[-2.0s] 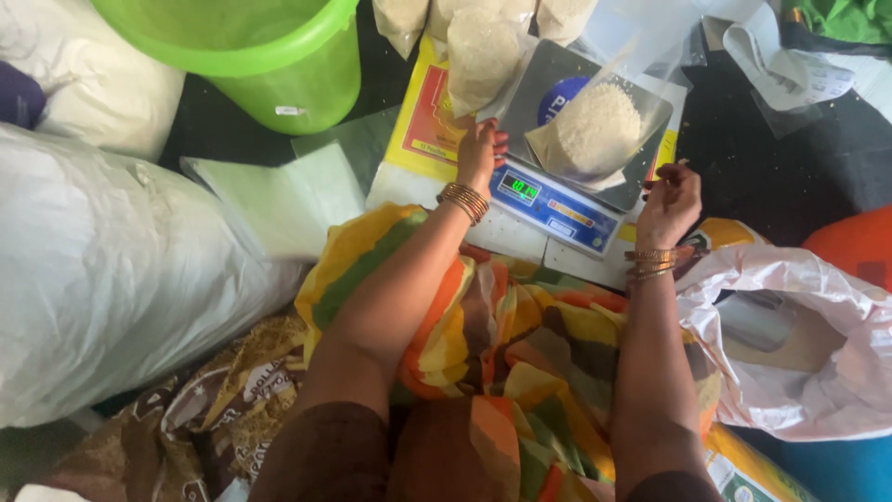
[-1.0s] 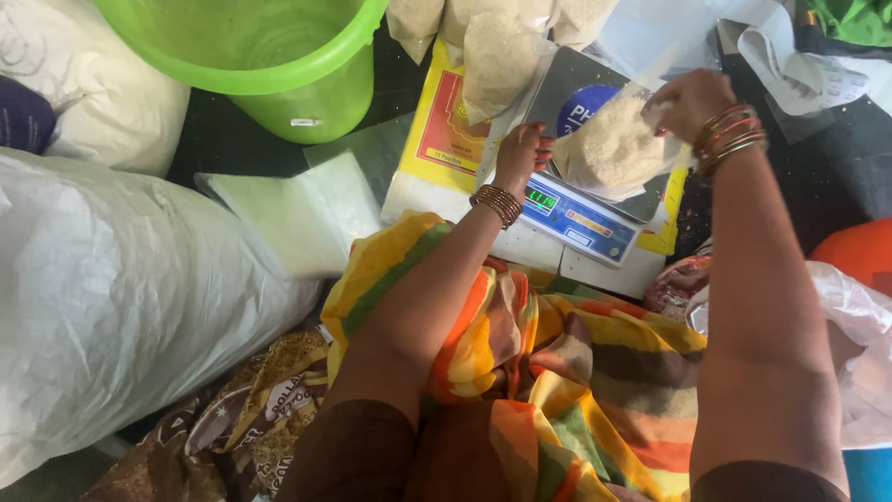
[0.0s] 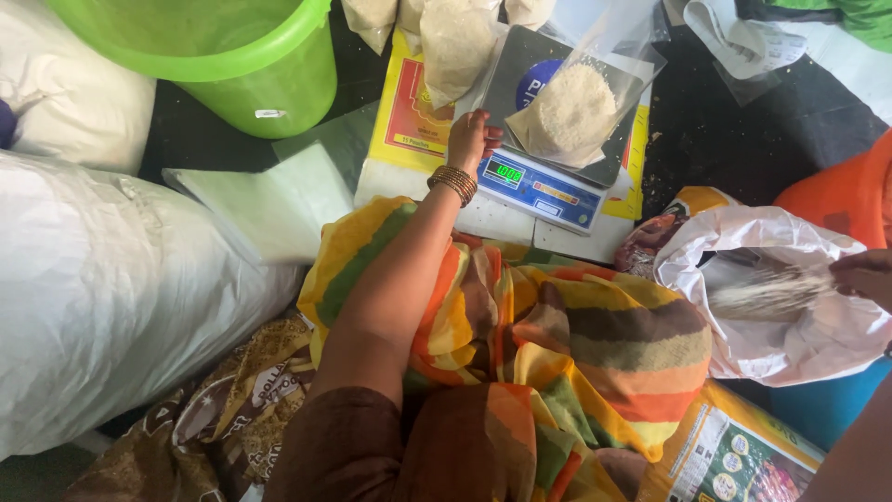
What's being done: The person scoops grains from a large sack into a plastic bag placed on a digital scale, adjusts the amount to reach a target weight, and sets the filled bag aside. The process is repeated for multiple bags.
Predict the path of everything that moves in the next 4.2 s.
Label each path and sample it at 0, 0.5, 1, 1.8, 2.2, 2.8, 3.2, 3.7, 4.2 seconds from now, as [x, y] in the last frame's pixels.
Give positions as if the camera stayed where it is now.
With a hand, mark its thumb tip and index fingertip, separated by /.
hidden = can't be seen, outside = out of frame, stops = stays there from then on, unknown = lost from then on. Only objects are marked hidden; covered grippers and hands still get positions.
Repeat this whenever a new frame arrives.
clear plastic bag of grain: [571, 112] [571, 112] [562, 109] [575, 102] [586, 106] [565, 118] [431, 68] [370, 28] [371, 42]
left hand: [479, 111]/[490, 116] [480, 107]/[492, 111] [484, 95]/[497, 101] [525, 130]/[521, 94] [567, 73]/[594, 58] [576, 80]/[573, 82] [433, 7]/[435, 10] [417, 46]/[409, 49] [409, 119]/[392, 111]
right hand: [823, 261]/[818, 258] [736, 113]/[726, 110] [654, 35]/[647, 29] [610, 186]/[609, 179] [592, 180]/[589, 173] [591, 179]/[588, 172] [589, 181]/[585, 171] [589, 180]/[585, 171] [589, 187]/[586, 177]

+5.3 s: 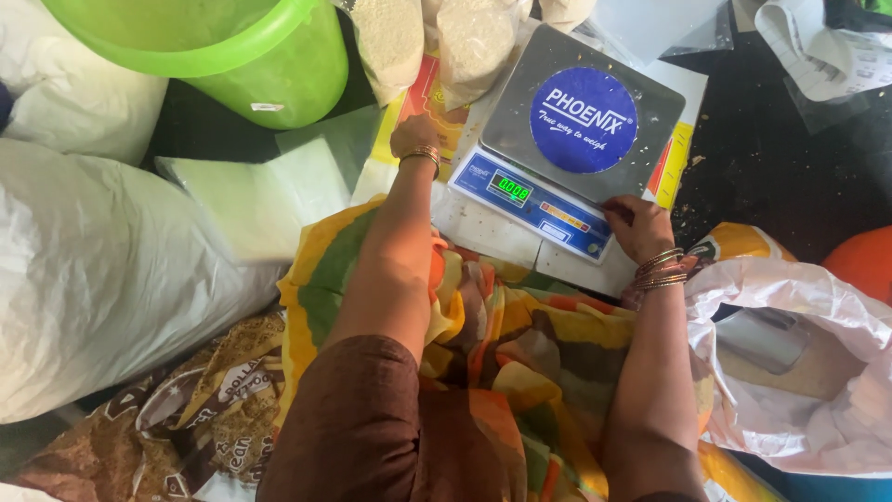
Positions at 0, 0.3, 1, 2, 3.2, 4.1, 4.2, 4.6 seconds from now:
clear plastic bag for grain: [334, 137] [370, 142] [542, 298] [526, 300] [507, 265] [507, 236] [509, 241] [541, 250]
left hand: [426, 133]/[423, 136] [439, 128]/[432, 125] [539, 235]/[588, 219] [514, 227]/[521, 226] [527, 226]/[531, 220] [533, 211]/[535, 215] stops
right hand: [607, 215]/[607, 204] [683, 233]/[691, 221] [733, 349]/[740, 354] [727, 344]/[735, 346] [530, 171]/[525, 164] [457, 47]/[451, 43] [527, 109]/[522, 102] [814, 327]/[823, 331]

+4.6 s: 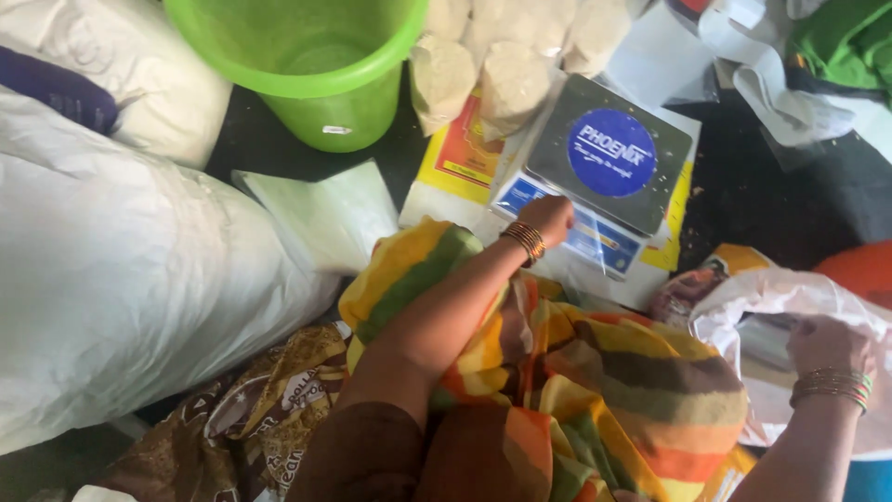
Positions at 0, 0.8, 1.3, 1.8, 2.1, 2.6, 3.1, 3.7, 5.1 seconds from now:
clear plastic bag for grain: [583, 251] [581, 302] [564, 202] [551, 260] [537, 263] [545, 258] [555, 261] [561, 262] [551, 252]
steel scoop mug: [767, 339] [767, 339] [767, 339] [767, 339] [767, 339] [767, 339] [795, 344] hidden hidden
open white grain sack: [787, 360] [787, 360] [810, 355] [816, 359] [848, 353] [846, 373] [836, 387] stops
left hand: [562, 225]/[566, 226] [552, 268]/[568, 271] [518, 191]/[527, 163] [522, 232]/[538, 221] [508, 239]/[522, 225] [512, 235]/[526, 224] [520, 236]/[537, 221] [522, 238]/[538, 224] [513, 232]/[536, 209]
right hand: [801, 317]/[807, 322] [754, 349]/[817, 337] [731, 376]/[741, 366] [711, 371]/[716, 353] [769, 378]/[798, 370] [723, 412]/[731, 394] [811, 317]/[825, 314] [743, 326]/[774, 327] [739, 325]/[741, 353]

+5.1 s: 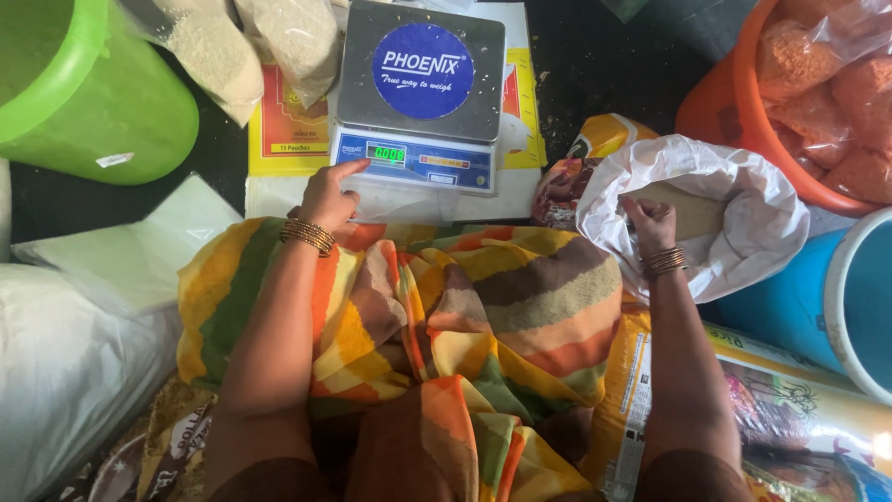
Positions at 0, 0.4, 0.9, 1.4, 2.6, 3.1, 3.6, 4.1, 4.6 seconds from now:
clear plastic bag for grain: [401, 199] [398, 202] [422, 215] [445, 225] [448, 238] [430, 228] stops
steel scoop mug: hidden [673, 224] [715, 219] [514, 226] [689, 208] [731, 229] [703, 225] [675, 221] [710, 216]
left hand: [352, 195]/[367, 162] [349, 199]/[360, 165] [415, 189]/[424, 159] [419, 208]/[423, 178] [434, 220]/[444, 186] [415, 211]/[428, 182] [413, 207]/[424, 176] [409, 212]/[422, 180] [423, 217]/[435, 184]
right hand: [622, 197]/[632, 222] [733, 220]/[726, 218] [805, 227]/[794, 227] [599, 206]/[599, 206] [659, 226]/[692, 226] [671, 221]/[680, 221] [629, 211]/[630, 210] [720, 217]/[713, 228] [782, 224]/[784, 225]

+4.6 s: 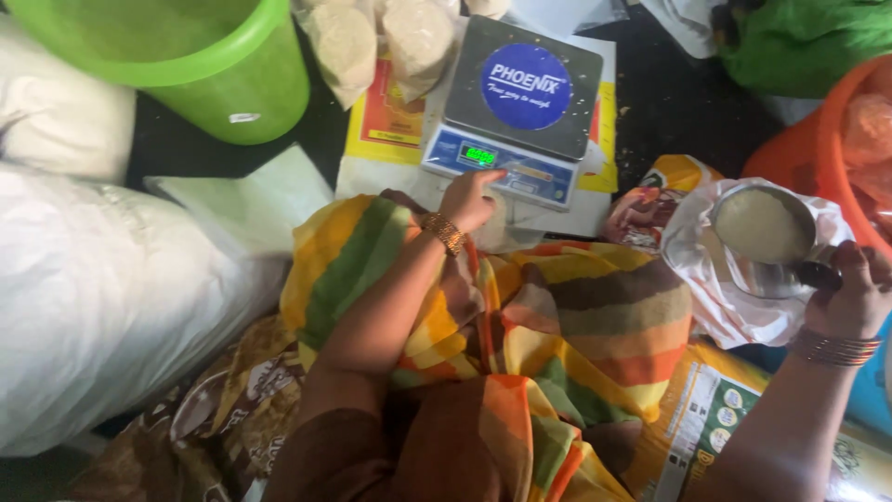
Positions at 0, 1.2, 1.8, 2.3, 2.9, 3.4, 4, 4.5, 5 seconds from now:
clear plastic bag for grain: [492, 218] [491, 220] [490, 220] [488, 218] [526, 128] [546, 78] [534, 100] stops
steel scoop mug: [762, 241] [661, 214] [694, 229] [722, 241] stops
left hand: [487, 202]/[502, 173] [480, 200]/[496, 163] [476, 202]/[484, 171] [472, 198]/[485, 168] [491, 113]/[506, 69] [526, 48]/outside [511, 157]/[485, 76] [518, 155]/[497, 91] [489, 137]/[458, 77]
right hand: [834, 256]/[837, 257] [743, 218]/[735, 220] [723, 221]/[736, 209] [525, 228]/[515, 210] [593, 124]/[600, 122] [613, 81]/[615, 82] [610, 97]/[591, 85] [586, 103]/[576, 85] [646, 110]/[650, 100]

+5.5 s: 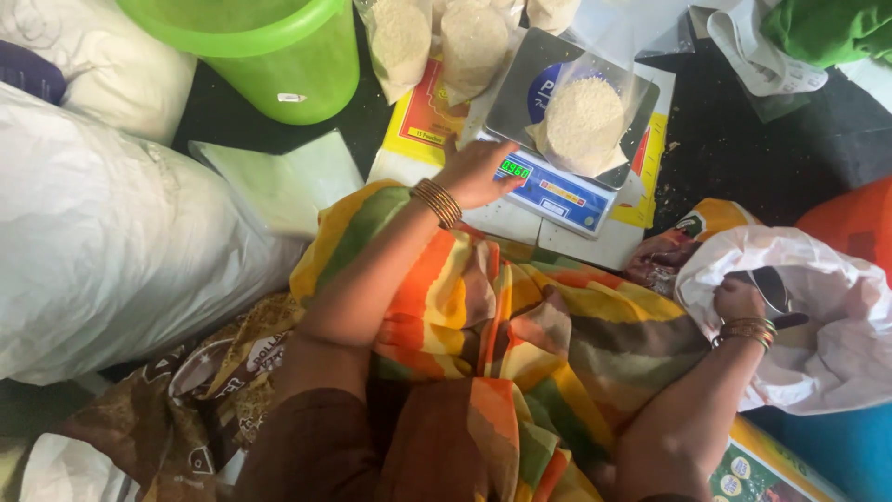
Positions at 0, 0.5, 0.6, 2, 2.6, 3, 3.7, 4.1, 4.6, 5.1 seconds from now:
left hand: [519, 183]/[512, 149] [504, 215]/[494, 200] [505, 215]/[495, 201] [503, 211]/[496, 201] [508, 202]/[499, 190] [511, 195]/[502, 184] [503, 188]/[495, 175] [493, 191]/[486, 181] stops
right hand: [715, 281]/[720, 285] [682, 267]/[683, 270] [680, 262]/[678, 269] [829, 270]/[817, 262] [750, 66]/[736, 84] [697, 15]/[674, 34] [824, 171]/[805, 190] [709, 283]/[712, 276] [694, 282]/[688, 269] [763, 307]/[761, 298]

